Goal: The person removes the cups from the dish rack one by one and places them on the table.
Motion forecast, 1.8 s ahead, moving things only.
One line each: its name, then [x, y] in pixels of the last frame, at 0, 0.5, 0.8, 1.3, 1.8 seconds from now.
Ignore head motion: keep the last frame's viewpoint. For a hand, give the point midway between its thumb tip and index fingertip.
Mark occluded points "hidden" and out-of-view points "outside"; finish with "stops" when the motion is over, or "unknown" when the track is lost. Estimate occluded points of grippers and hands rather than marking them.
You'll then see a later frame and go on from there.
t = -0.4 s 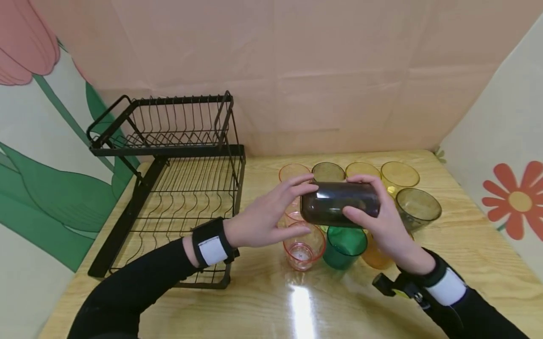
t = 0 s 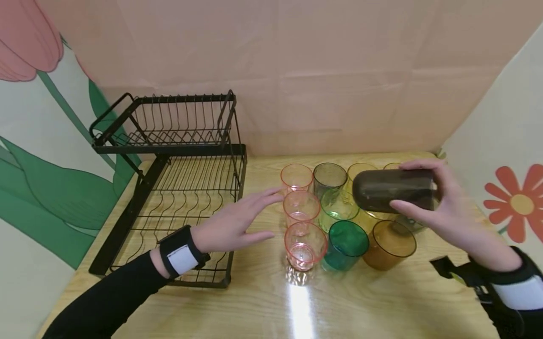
dark brown translucent cup: [394, 190] [466, 207] [454, 232] [429, 248] [425, 245]
left hand: [293, 216] [265, 213] [263, 213] stops
right hand: [414, 185] [476, 206] [463, 229] [432, 244] [427, 244]

